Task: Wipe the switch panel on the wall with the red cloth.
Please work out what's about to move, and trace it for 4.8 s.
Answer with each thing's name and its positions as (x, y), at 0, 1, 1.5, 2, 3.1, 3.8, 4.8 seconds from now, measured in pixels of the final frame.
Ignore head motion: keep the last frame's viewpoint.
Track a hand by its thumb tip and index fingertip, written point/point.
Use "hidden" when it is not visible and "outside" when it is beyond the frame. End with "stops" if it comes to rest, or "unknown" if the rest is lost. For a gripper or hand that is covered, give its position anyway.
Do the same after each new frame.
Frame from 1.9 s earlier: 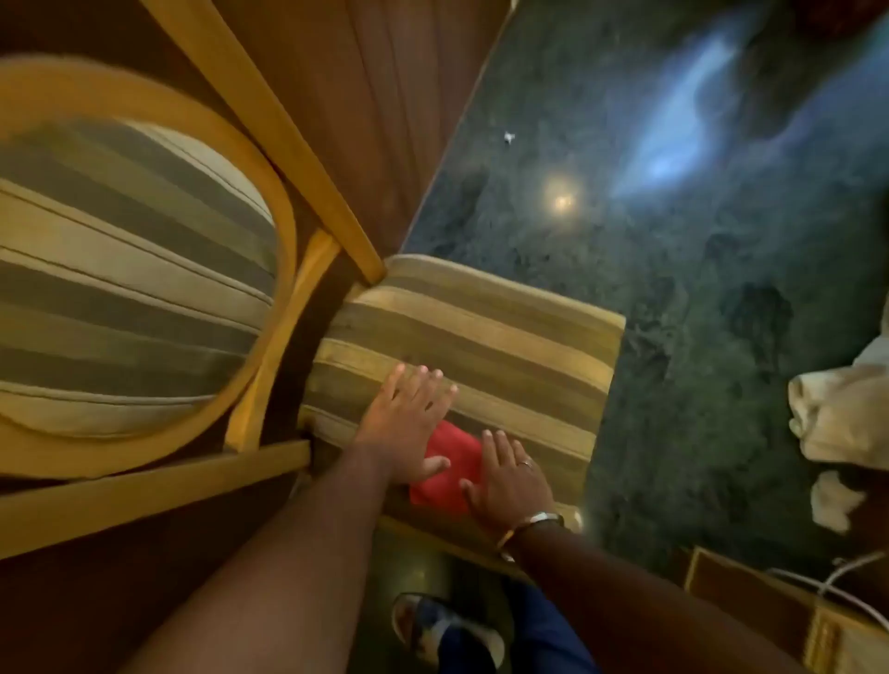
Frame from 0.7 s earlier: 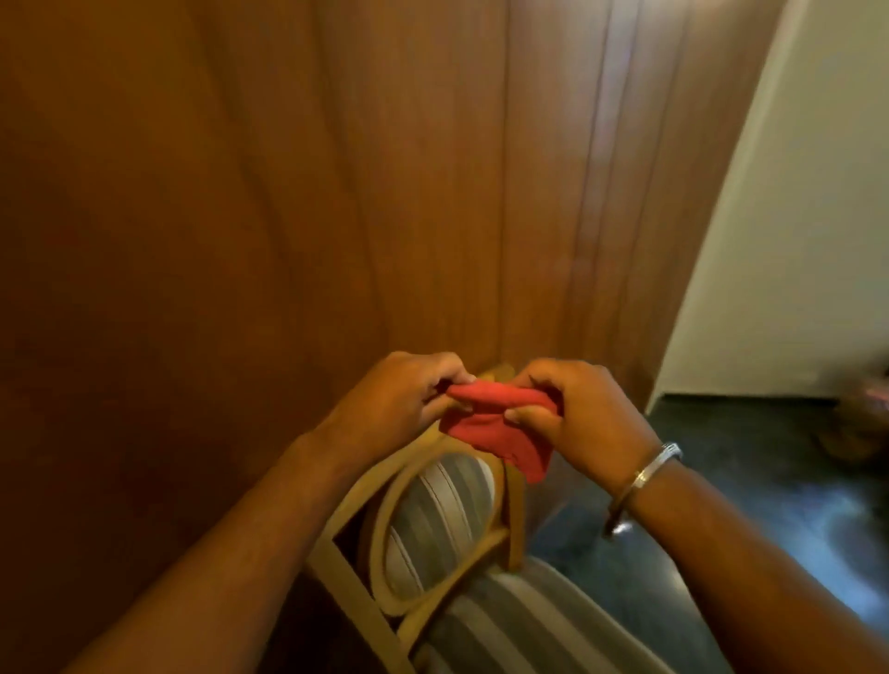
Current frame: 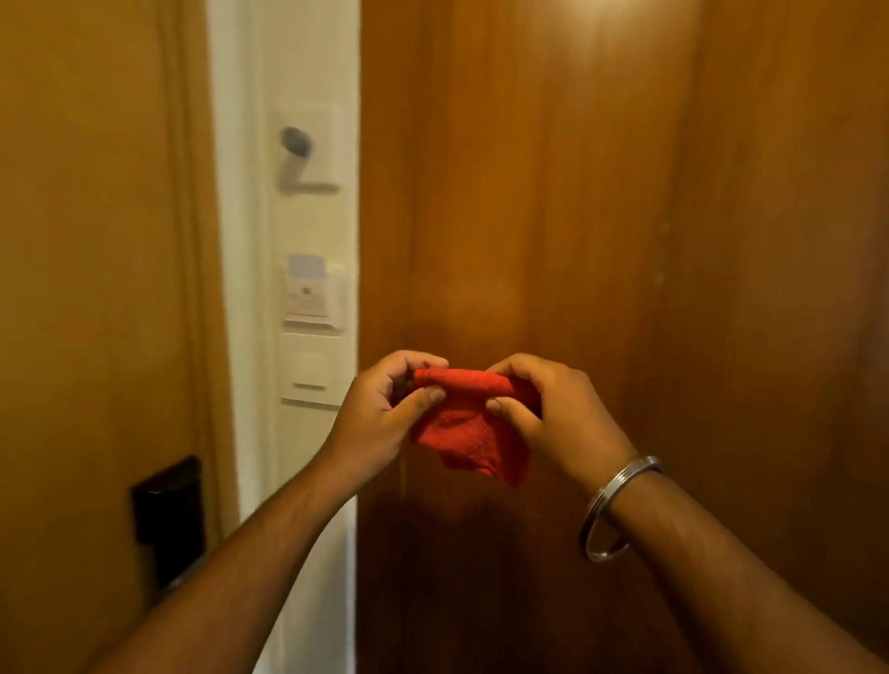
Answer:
red cloth: (472, 420) (284, 309) (285, 322) (283, 313) (258, 333) (306, 318) (302, 321)
left hand: (442, 387)/(451, 363) (286, 337)/(266, 291) (323, 374)/(272, 301) (317, 369)/(276, 302) (312, 360)/(275, 303) (320, 369)/(273, 300) (322, 371)/(272, 300)
right hand: (487, 402)/(480, 385) (304, 331)/(284, 276) (303, 348)/(282, 306) (325, 343)/(283, 300) (275, 345)/(262, 319) (348, 351)/(307, 302) (347, 352)/(307, 303)

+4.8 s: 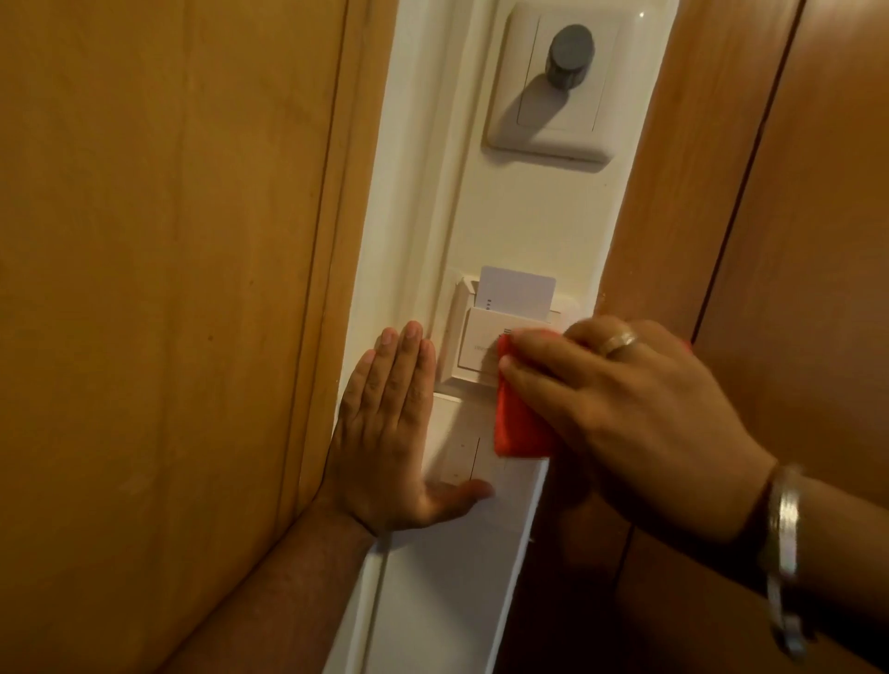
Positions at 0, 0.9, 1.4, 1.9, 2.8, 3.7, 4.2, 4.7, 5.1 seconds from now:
red cloth: (528, 403) (522, 438) (480, 372) (505, 432) (550, 407) (552, 401) (485, 361) (572, 364) (564, 450)
left hand: (499, 470)/(425, 337) (495, 460)/(421, 340) (499, 462)/(429, 341) (496, 469)/(427, 340) (499, 471)/(425, 336) (498, 472)/(423, 340) (496, 463)/(425, 342) (497, 473)/(425, 338) (483, 440)/(434, 335)
right hand: (579, 462)/(519, 362) (574, 500)/(535, 420) (499, 414)/(483, 348) (537, 482)/(485, 405) (575, 448)/(541, 375) (574, 452)/(535, 374) (502, 400)/(474, 335) (578, 399)/(546, 340) (587, 495)/(544, 403)

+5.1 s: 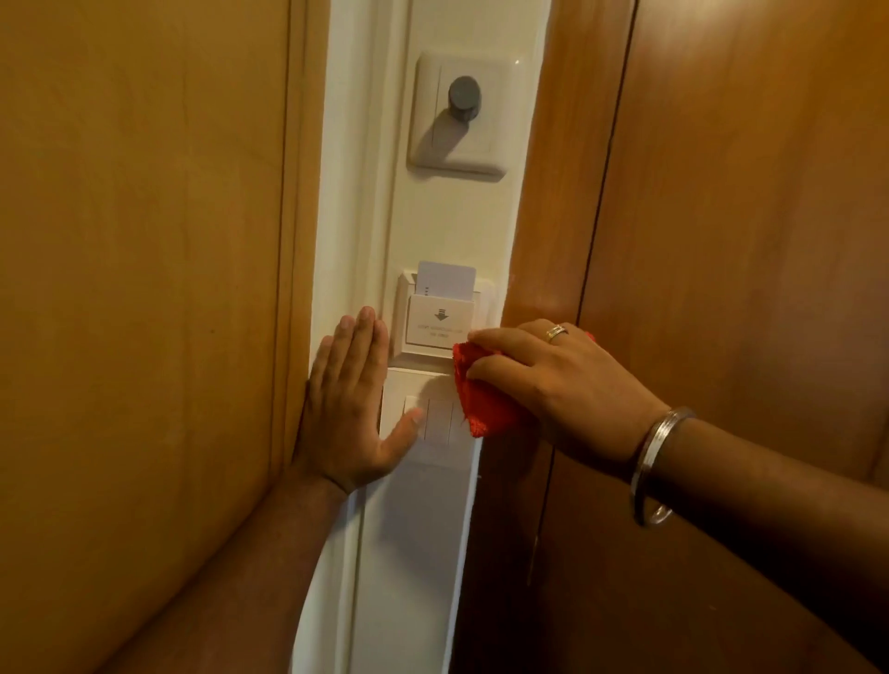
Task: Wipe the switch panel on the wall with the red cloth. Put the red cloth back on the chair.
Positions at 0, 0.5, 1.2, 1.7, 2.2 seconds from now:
red cloth: (489, 393) (705, 415) outside outside outside
left hand: (430, 397)/(385, 319) (684, 350)/(672, 344) outside outside outside
right hand: (509, 425)/(471, 359) (756, 482)/(746, 249) outside outside outside

